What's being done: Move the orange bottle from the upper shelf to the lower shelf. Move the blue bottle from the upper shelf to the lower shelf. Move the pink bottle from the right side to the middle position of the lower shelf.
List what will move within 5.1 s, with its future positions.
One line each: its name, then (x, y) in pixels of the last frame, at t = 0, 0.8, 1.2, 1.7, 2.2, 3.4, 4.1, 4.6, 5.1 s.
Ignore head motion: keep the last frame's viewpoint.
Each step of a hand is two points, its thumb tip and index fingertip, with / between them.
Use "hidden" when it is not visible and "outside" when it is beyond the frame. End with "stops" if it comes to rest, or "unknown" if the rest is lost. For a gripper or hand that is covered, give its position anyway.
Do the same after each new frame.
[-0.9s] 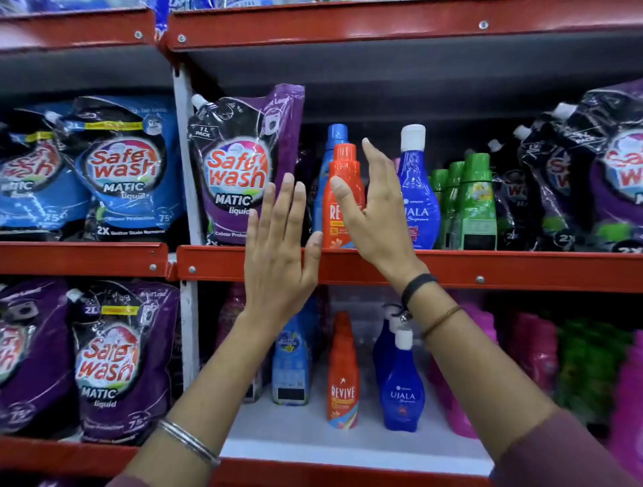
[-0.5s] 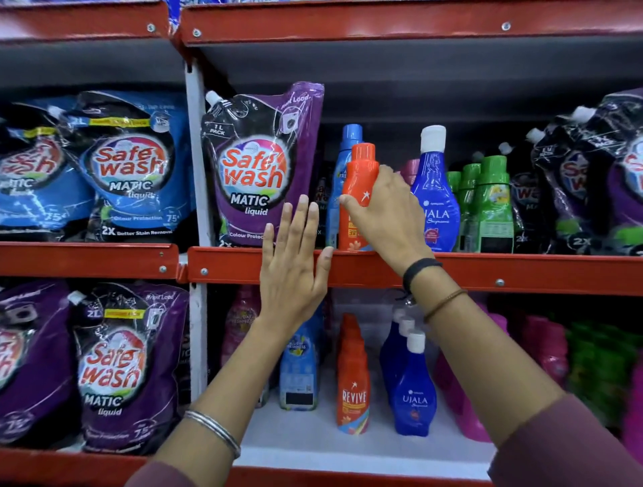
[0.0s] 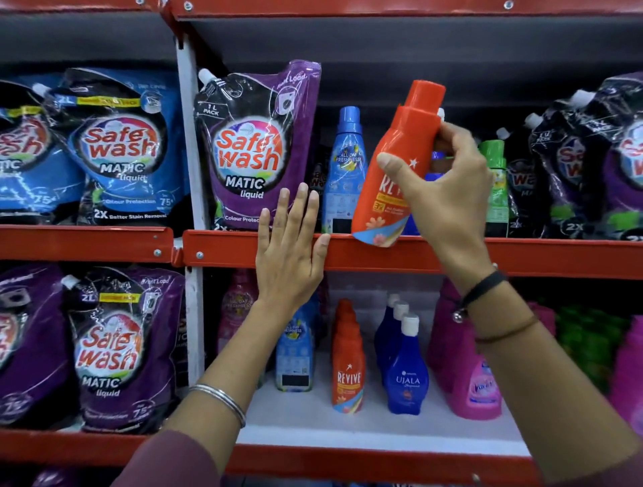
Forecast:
orange Revive bottle: (399, 168) (360, 381) (350, 392) stops
blue Ujala bottle: (432, 176) (432, 176) (432, 176) (432, 176) (427, 181) (434, 363) (422, 391) (434, 394) (434, 394)
pink Vanish bottle: (630, 377) (630, 377) (630, 377) (630, 377) (630, 377) (630, 377) (630, 377) (630, 377) outside
left hand: (323, 228)/(310, 191) (333, 233)/(315, 196) (334, 232)/(315, 195) (358, 235)/(331, 196) (398, 236)/(372, 198) (400, 234)/(371, 198) (400, 236)/(374, 198) (457, 233)/(434, 193) (456, 233)/(434, 195)
right hand: (382, 149)/(426, 124) (344, 380)/(371, 352) (336, 387)/(363, 357) (414, 288)/(433, 274) (419, 181)/(434, 168) (428, 371)/(436, 344) (416, 399)/(422, 371) (544, 356)/(572, 331) (609, 379)/outside

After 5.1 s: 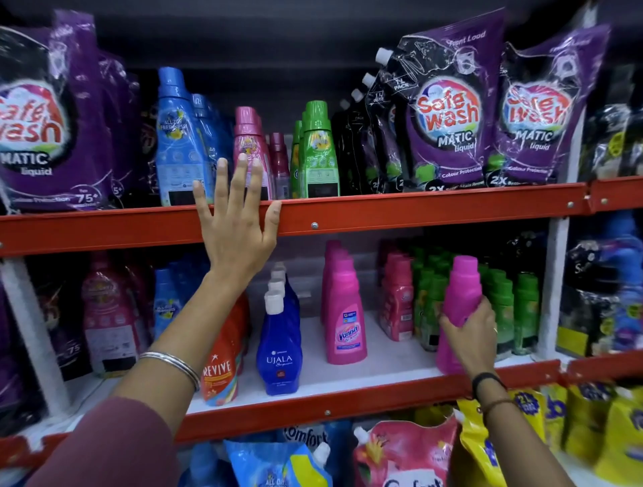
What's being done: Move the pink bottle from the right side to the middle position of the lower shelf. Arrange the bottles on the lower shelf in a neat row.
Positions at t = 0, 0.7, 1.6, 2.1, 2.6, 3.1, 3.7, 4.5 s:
pink Vanish bottle: (461, 313) (366, 315) (353, 324) stops
left hand: (275, 198)/(253, 161) (276, 198)/(255, 163) (301, 261)/(292, 223) (353, 337)/(341, 309) (352, 345)/(341, 318) (339, 351)/(333, 322) (253, 352)/(263, 331) (197, 365)/(218, 335)
right hand: (439, 313)/(479, 299) (344, 314)/(387, 303) (374, 313)/(371, 321) (397, 329)/(381, 322) (391, 329)/(373, 320) (382, 341)/(374, 330) (307, 336)/(289, 336) (266, 366)/(260, 347)

